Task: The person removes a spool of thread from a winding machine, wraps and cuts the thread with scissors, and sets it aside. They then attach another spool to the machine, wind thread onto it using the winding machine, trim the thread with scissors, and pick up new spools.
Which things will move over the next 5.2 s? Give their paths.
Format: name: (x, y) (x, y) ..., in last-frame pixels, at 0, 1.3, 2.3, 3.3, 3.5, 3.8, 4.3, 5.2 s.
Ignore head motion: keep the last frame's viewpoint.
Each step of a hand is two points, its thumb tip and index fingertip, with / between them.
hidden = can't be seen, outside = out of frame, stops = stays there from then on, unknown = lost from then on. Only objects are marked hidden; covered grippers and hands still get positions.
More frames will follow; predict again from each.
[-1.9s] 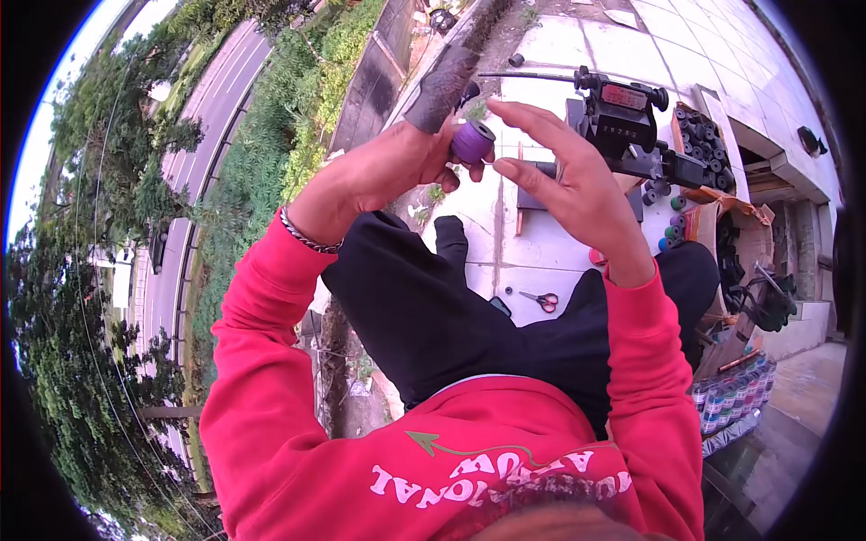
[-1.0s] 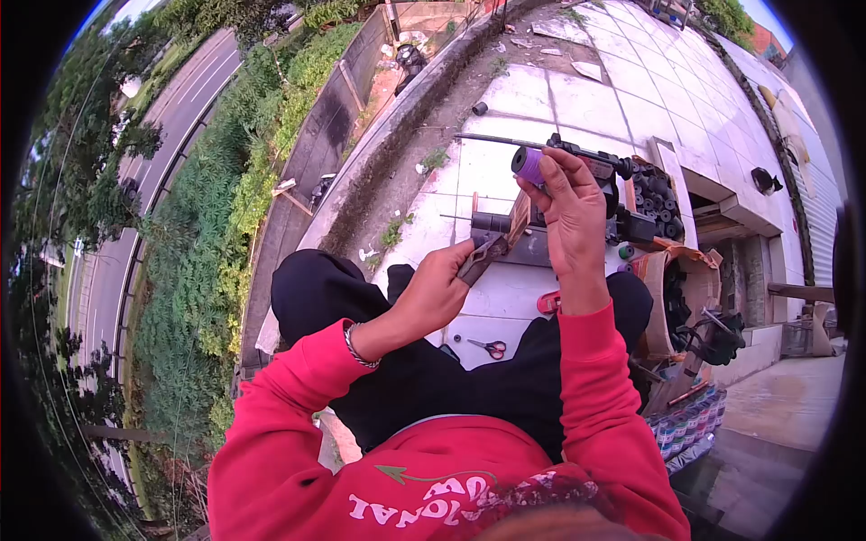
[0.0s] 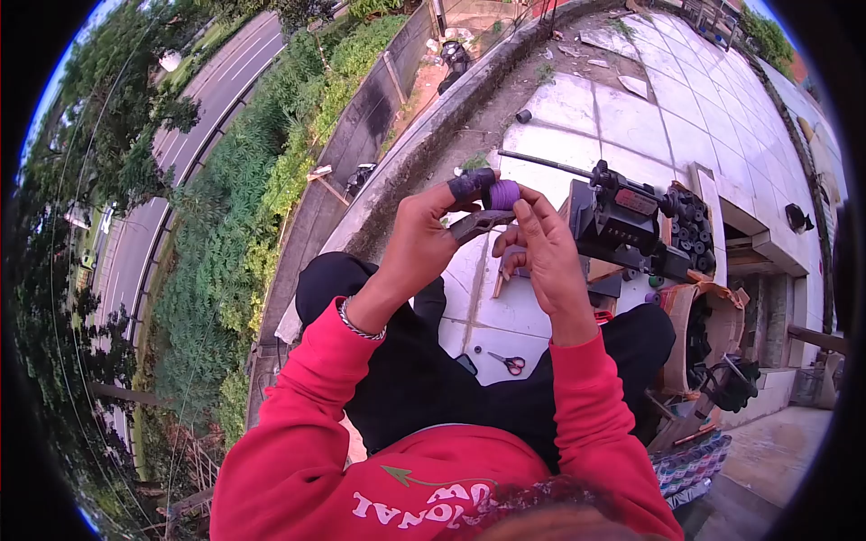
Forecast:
purple thread spool: (502, 196) (510, 154) (516, 154) (583, 172) stops
gray wrapped thread clamp: (479, 223) (491, 168) (486, 156) (555, 185) (540, 188) (554, 216) stops
left hand: (487, 218)/(493, 178) (490, 161)/(487, 131) (490, 165)/(489, 133) (561, 184)/(555, 157) (546, 182)/(556, 173) (556, 223)/(566, 214) (562, 221)/(570, 211) (555, 219)/(557, 212)
right hand: (519, 203)/(510, 192) (500, 217)/(486, 220) (520, 231)/(505, 230) (548, 245)/(533, 241) (551, 252)/(538, 247) (546, 262)/(536, 255) (697, 334)/(686, 330) (677, 309)/(686, 304)

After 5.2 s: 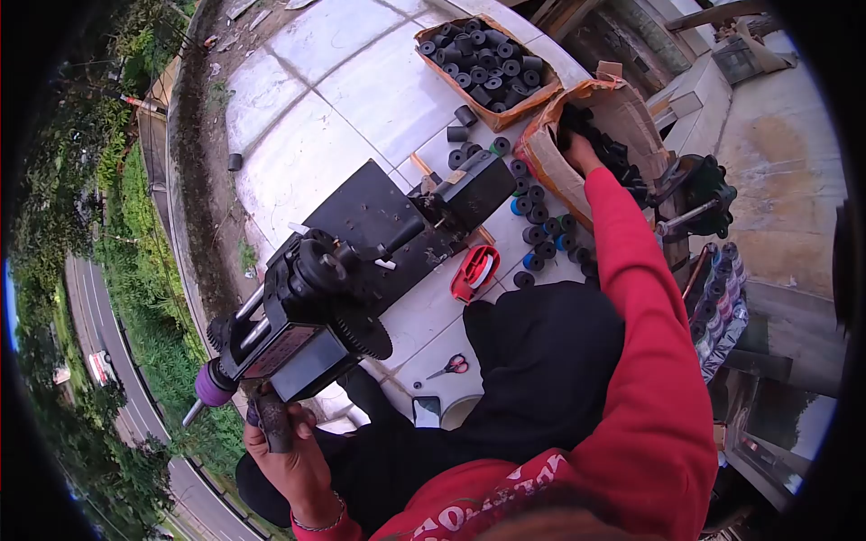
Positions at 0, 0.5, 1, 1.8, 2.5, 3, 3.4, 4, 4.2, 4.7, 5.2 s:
gray wrapped thread clamp: (272, 417) (282, 425) (297, 401) (266, 414) (297, 448) (327, 473) (349, 485) (347, 495) (349, 483) (362, 484) (339, 465)
empty black spool: hidden hidden (156, 485) (187, 449) (194, 472) (200, 442) stops
empty black spool: hidden hidden (112, 347) (169, 382) (168, 369) (167, 358) (147, 389) (185, 375) (190, 371) (194, 404) (195, 404)
left hand: (272, 415)/(268, 396) (283, 420)/(274, 391) (305, 407)/(285, 385) (271, 417)/(252, 408) (301, 449)/(286, 445) (331, 467)/(311, 466) (351, 479)/(335, 484) (350, 488)/(335, 488) (354, 480)/(342, 479) (361, 481)/(349, 481) (335, 469)/(330, 454)
right hand: (551, 149)/(555, 132) (579, 126)/(592, 124) (181, 474)/(121, 444) (196, 430)/(189, 418) (219, 459)/(182, 432) (209, 420)/(178, 401) (167, 450)/(156, 425) (204, 431)/(194, 411) (219, 430)/(193, 401) (202, 478)/(161, 412) (504, 345)/(482, 333)

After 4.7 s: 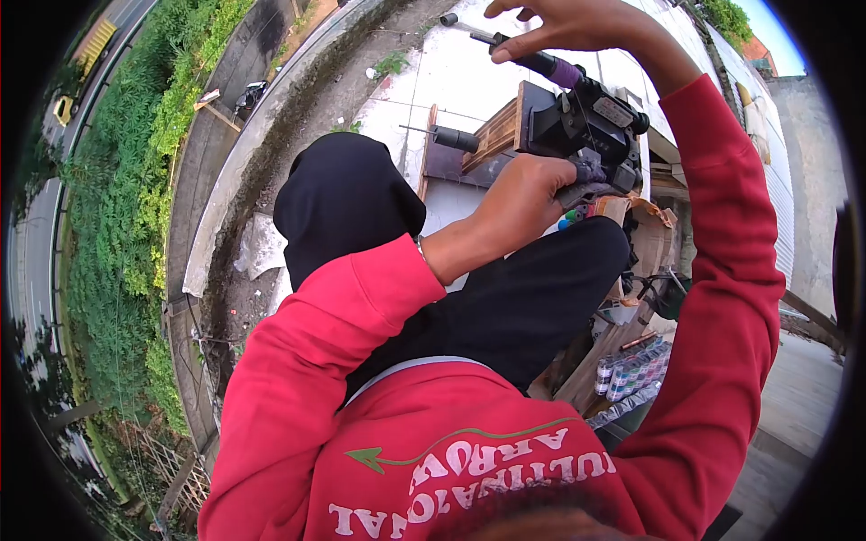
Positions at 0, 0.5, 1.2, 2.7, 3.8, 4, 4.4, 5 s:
gray wrapped thread clamp: (583, 193) (549, 178) (557, 180) (550, 189) stops
left hand: (573, 195)/(582, 184) (541, 178)/(553, 168) (548, 177)/(569, 164) (525, 192)/(538, 187) (529, 197)/(540, 190) (530, 196)/(538, 190) (528, 197)/(538, 191) (532, 198)/(545, 192)
right hand: (496, 53)/(502, 15) (653, 205)/(633, 203) (423, 252)/(422, 242) (474, 44)/(475, 33) (460, 42)/(473, 37) (456, 38)/(469, 39) (453, 1)/(468, 21) outside

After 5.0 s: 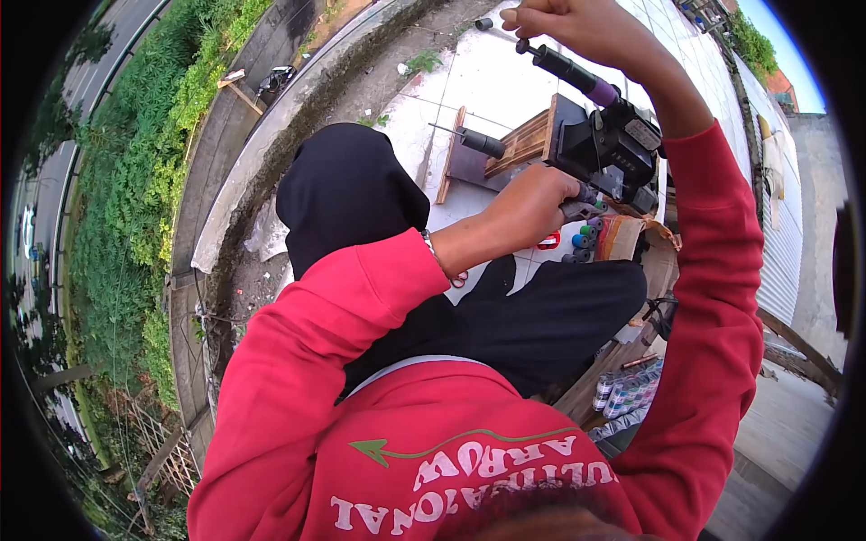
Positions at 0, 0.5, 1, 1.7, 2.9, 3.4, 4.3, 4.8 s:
gray wrapped thread clamp: (579, 208) (581, 210) (580, 208) (580, 212) (570, 246) (554, 133) (555, 78) (595, 137)
left hand: (559, 209)/(572, 205) (563, 206)/(572, 203) (557, 209)/(566, 205) (560, 213)/(569, 210) (553, 238)/(563, 237) (547, 117)/(536, 82) (558, 93)/(563, 84) (574, 124)/(567, 85)
right hand: outside/(522, 9) outside/(533, 1) outside (521, 2)/(525, 3) (535, 44)/(546, 43) (537, 43)/(547, 44) (537, 62)/(551, 62) (655, 66)/(652, 50)

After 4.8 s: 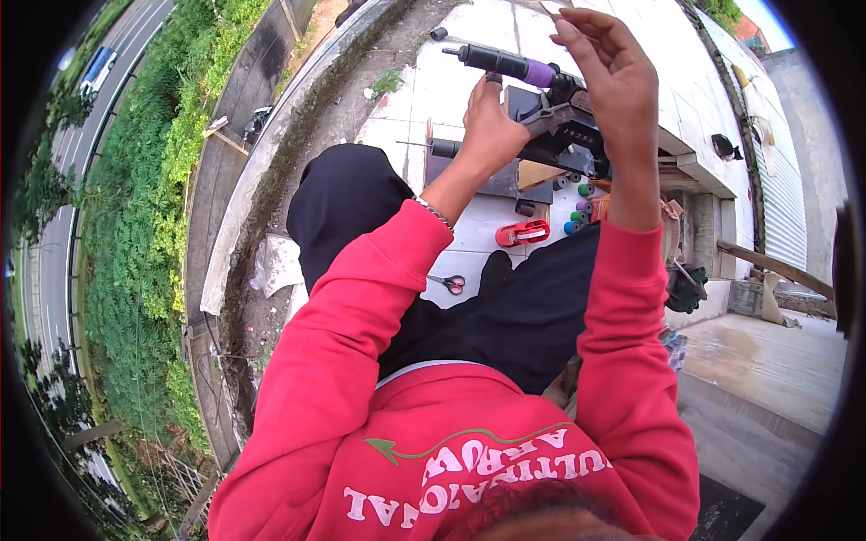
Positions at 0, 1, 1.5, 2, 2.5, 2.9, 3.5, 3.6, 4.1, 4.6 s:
gray wrapped thread clamp: (545, 120) (480, 143) (503, 164) (492, 168) (511, 178) (506, 174) (495, 166) (494, 165) (498, 157) (502, 160)
black winding machine crank wheel: hidden (631, 113) (631, 113) (611, 108) (608, 108) (615, 111) (621, 107) (614, 103) (621, 113) (619, 107)
left hand: (521, 113)/(506, 76) (496, 149)/(497, 137) (507, 167)/(520, 160) (497, 169)/(510, 164) (512, 182)/(529, 173) (506, 177)/(516, 168) (497, 167)/(501, 160) (499, 165)/(501, 159) (496, 159)/(503, 148) (501, 164)/(506, 160)
right hand: (568, 32)/(564, 17) (507, 177)/(488, 172) (635, 166)/(613, 165) (600, 118)/(602, 104) (595, 135)/(594, 122) (599, 159)/(598, 147) (629, 112)/(627, 99) (615, 103)/(613, 93) (611, 164)/(611, 151) (625, 108)/(624, 94)

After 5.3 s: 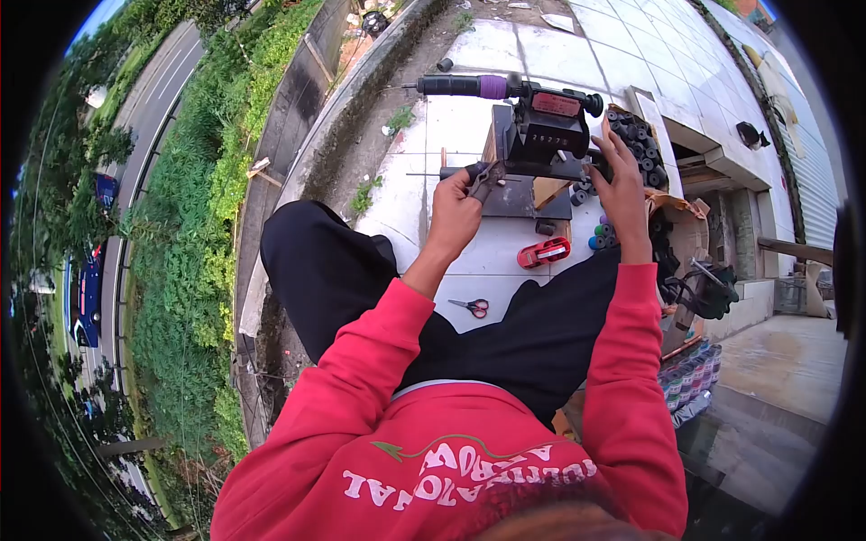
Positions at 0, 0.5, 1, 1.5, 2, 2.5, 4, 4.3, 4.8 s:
gray wrapped thread clamp: (486, 181) (486, 183) (490, 200) (483, 198) (488, 151) (490, 173) (492, 181) (494, 185) (482, 164)
black winding machine crank wheel: (594, 104) (594, 104) (595, 106) (598, 111) (601, 111) (612, 121) (602, 111) stops
left hand: (491, 185)/(499, 175) (491, 186)/(503, 180) (497, 199)/(504, 195) (487, 196)/(492, 185) (495, 150)/(502, 143) (494, 170)/(502, 160) (497, 176)/(510, 169) (497, 184)/(507, 183) (486, 163)/(494, 172)
right hand: (591, 166)/(597, 138) (590, 160)/(587, 140) (592, 157)/(587, 144) (596, 165)/(593, 154) (604, 170)/(603, 158) (618, 138)/(612, 118) (609, 110)/(606, 97) (591, 131)/(590, 120) (592, 162)/(589, 149)

